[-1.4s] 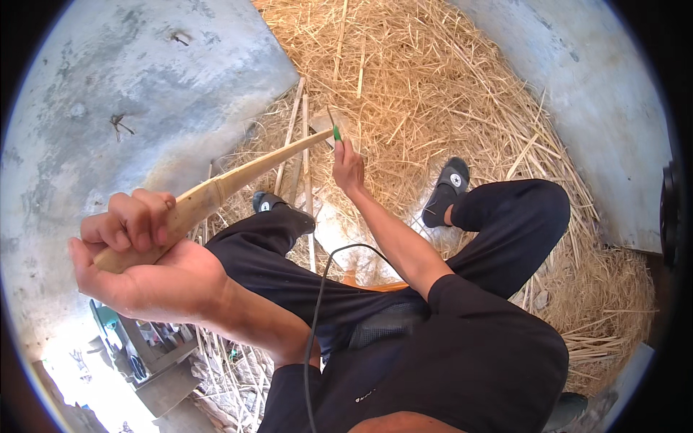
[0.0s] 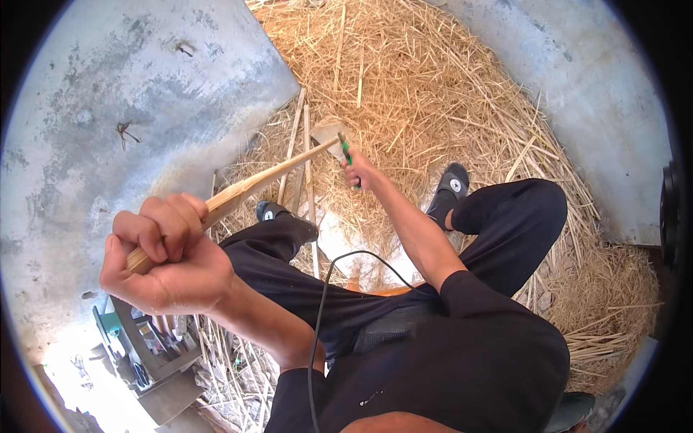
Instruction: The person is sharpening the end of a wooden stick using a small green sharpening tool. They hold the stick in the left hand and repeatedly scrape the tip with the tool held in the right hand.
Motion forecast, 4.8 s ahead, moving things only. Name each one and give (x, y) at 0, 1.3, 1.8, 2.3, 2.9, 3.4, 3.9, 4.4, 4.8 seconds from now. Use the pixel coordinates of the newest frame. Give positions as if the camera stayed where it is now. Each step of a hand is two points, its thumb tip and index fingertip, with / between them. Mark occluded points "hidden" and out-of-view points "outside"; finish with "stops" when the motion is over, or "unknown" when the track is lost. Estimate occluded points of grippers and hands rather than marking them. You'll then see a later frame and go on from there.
long bamboo stick: (245, 187) (249, 181) (250, 177) (248, 180) (248, 179) (246, 186) (251, 205) (251, 202) (262, 199)
small green-handled knife: (345, 149) (350, 139) (356, 148) (338, 131) (354, 168) (300, 156) (317, 178) (328, 160) (312, 166)
left hand: (107, 243)/(149, 257) (113, 231)/(144, 254) (103, 235)/(142, 254) (106, 238)/(145, 257) (92, 242)/(140, 257) (93, 244)/(146, 261) (102, 260)/(164, 266) (106, 256)/(163, 261) (114, 257)/(167, 267)
right hand: (348, 149)/(343, 163) (352, 145)/(342, 158) (360, 158)/(362, 166) (349, 149)/(351, 157) (351, 159)/(356, 167) (316, 162)/(318, 178) (328, 187)/(334, 202) (343, 179)/(340, 194) (331, 178)/(334, 196)

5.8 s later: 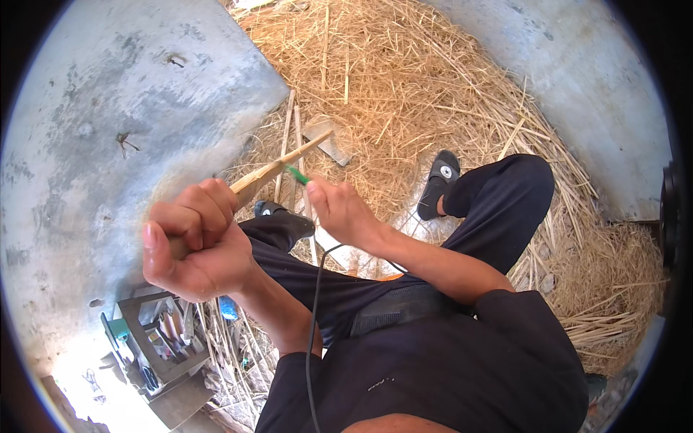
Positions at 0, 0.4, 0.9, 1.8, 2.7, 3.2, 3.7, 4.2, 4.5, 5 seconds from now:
long bamboo stick: (254, 181) (262, 182) (271, 183) (276, 178) (282, 243) (287, 244) (293, 245) (294, 249) (300, 244) (277, 236)
small green-handled knife: (295, 173) (316, 167) (304, 173) (312, 180) (318, 209) (334, 188) (315, 228) (317, 215) (318, 210) (307, 204)
left hand: (139, 234)/(186, 243) (150, 230)/(201, 243) (167, 242)/(214, 256) (172, 243)/(220, 254) (242, 339)/(269, 325) (235, 328)/(272, 319) (239, 332)/(273, 320) (239, 328)/(268, 320) (242, 324)/(273, 315) (208, 311)/(245, 308)
right hand: (318, 181)/(323, 195) (325, 176)/(331, 193) (327, 183)/(332, 198) (329, 194)/(334, 200) (333, 208)/(347, 227) (337, 201)/(349, 227) (331, 229)/(339, 240) (332, 211)/(344, 232) (332, 214)/(342, 232) (326, 211)/(325, 218)

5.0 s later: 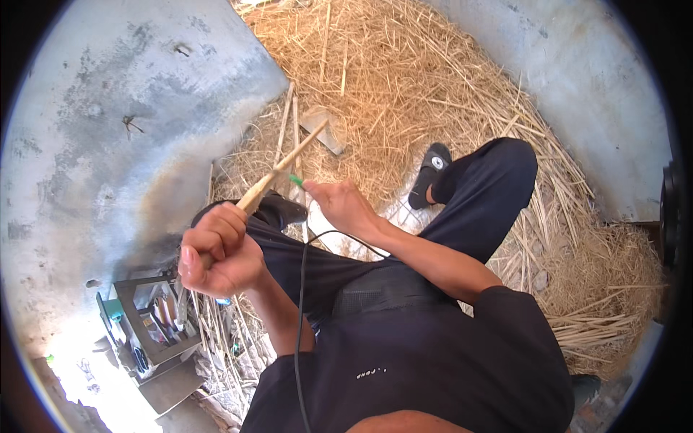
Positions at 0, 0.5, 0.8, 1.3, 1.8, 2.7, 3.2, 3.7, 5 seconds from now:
long bamboo stick: (258, 191) (277, 191) (281, 185) (280, 193) (261, 186) (262, 192) (258, 193) (271, 172) (256, 196)
small green-handled knife: (295, 180) (323, 166) (327, 163) (301, 169) (296, 162) (302, 197) (310, 171) (305, 173) (301, 187)
left hand: (189, 253)/(224, 256) (223, 261)/(254, 262) (232, 255)/(265, 254) (220, 267)/(251, 266) (183, 260)/(217, 262) (214, 284)/(247, 273) (194, 266)/(232, 271) (209, 233)/(240, 242) (180, 293)/(219, 291)
right hand: (311, 185)/(312, 195) (324, 174)/(334, 201) (330, 165)/(343, 195) (319, 168)/(335, 198) (306, 170)/(315, 186) (321, 181)/(331, 205) (317, 180)/(320, 197) (316, 173)/(322, 189) (311, 192)/(314, 201)

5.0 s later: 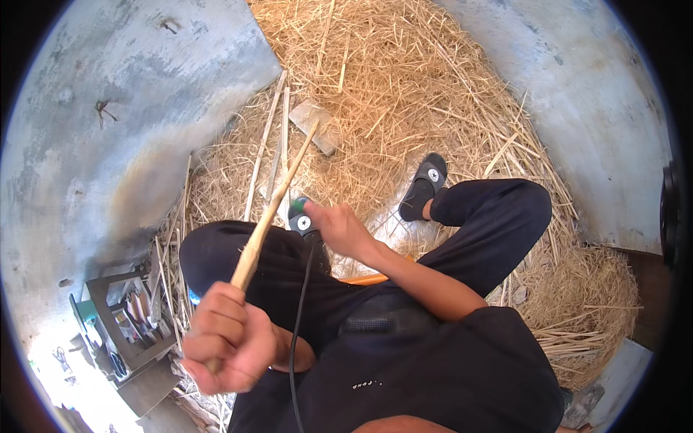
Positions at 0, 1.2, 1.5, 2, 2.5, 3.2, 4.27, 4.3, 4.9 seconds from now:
long bamboo stick: (259, 235) (261, 254) (248, 254) (259, 255) (263, 259) (273, 251) (266, 245) (267, 247) (221, 150)
small green-handled knife: (298, 204) (283, 215) (276, 219) (289, 198) (281, 228) (306, 182) (305, 187) (301, 189) (293, 141)
left hand: (179, 364)/(221, 351) (192, 361)/(233, 342) (172, 346)/(217, 335) (173, 339)/(224, 326) (177, 339)/(228, 323) (194, 347)/(240, 328) (220, 377)/(244, 325) (218, 377)/(243, 324) (73, 154)/(102, 137)
right hand: (310, 211)/(311, 219) (301, 220)/(310, 229) (297, 225)/(305, 234) (302, 205)/(314, 218) (297, 225)/(309, 234) (323, 197)/(328, 213) (319, 200)/(329, 209) (317, 203)/(328, 212) (299, 156)/(305, 176)

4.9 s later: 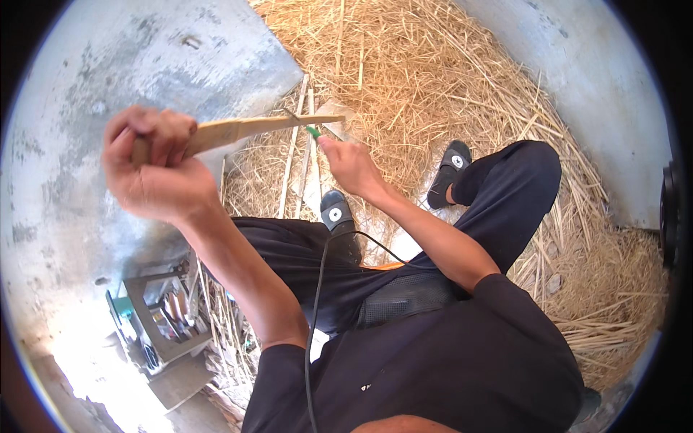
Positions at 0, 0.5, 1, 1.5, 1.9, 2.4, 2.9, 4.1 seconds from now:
long bamboo stick: (240, 128) (263, 134) (268, 138) (266, 145) (267, 143) (259, 159) (287, 166) (281, 174)
small green-handled knife: (312, 131) (295, 146) (320, 136) (331, 141) (327, 137) (298, 140) (333, 139) (342, 151)
left hand: (124, 133)/(149, 119) (129, 162)/(153, 138) (127, 170)/(152, 158) (138, 174)/(160, 167) (140, 180)/(161, 176) (146, 198)/(164, 194) (184, 228)/(204, 231) (184, 252)/(199, 246)
right hand: (317, 143)/(326, 162) (323, 152)/(326, 176) (333, 143)/(341, 172) (334, 145)/(346, 173) (335, 148)/(345, 172) (321, 147)/(334, 173) (343, 153)/(356, 177) (345, 161)/(351, 186)

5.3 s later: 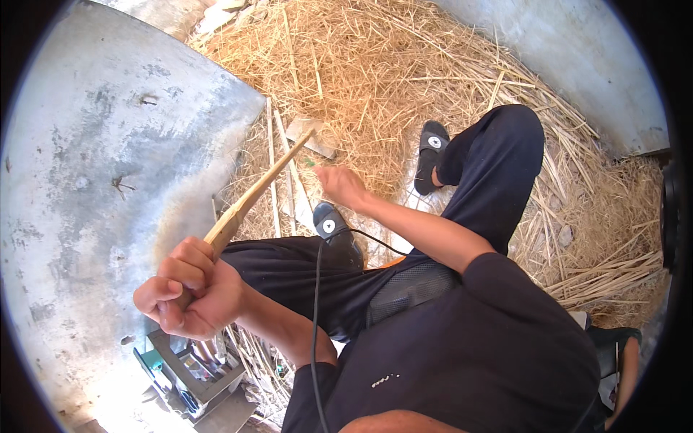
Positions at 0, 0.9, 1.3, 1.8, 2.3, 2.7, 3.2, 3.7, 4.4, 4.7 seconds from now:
long bamboo stick: (236, 213) (227, 212) (227, 208) (226, 211) (226, 206) (223, 210) (220, 213) (220, 213) (204, 222) (197, 227)
small green-handled knife: (310, 163) (294, 159) (349, 159) (289, 157) (338, 149) (316, 132) (277, 189) (297, 172) (299, 163) (299, 171)
left hand: (164, 299)/(175, 290) (143, 302)/(149, 289) (146, 304)/(154, 291) (145, 302)/(150, 292) (139, 307)/(148, 291) (138, 297)/(154, 286) (152, 305)/(190, 291) (151, 304)/(187, 288) (156, 301)/(192, 286) (160, 298)/(200, 286)
right hand: (322, 174)/(335, 188) (311, 157)/(325, 172) (341, 160)/(351, 166) (308, 161)/(316, 169) (334, 154)/(342, 157) (321, 139)/(327, 155) (293, 188)/(319, 208) (304, 178)/(325, 199) (305, 169)/(326, 187) (304, 176)/(321, 189)

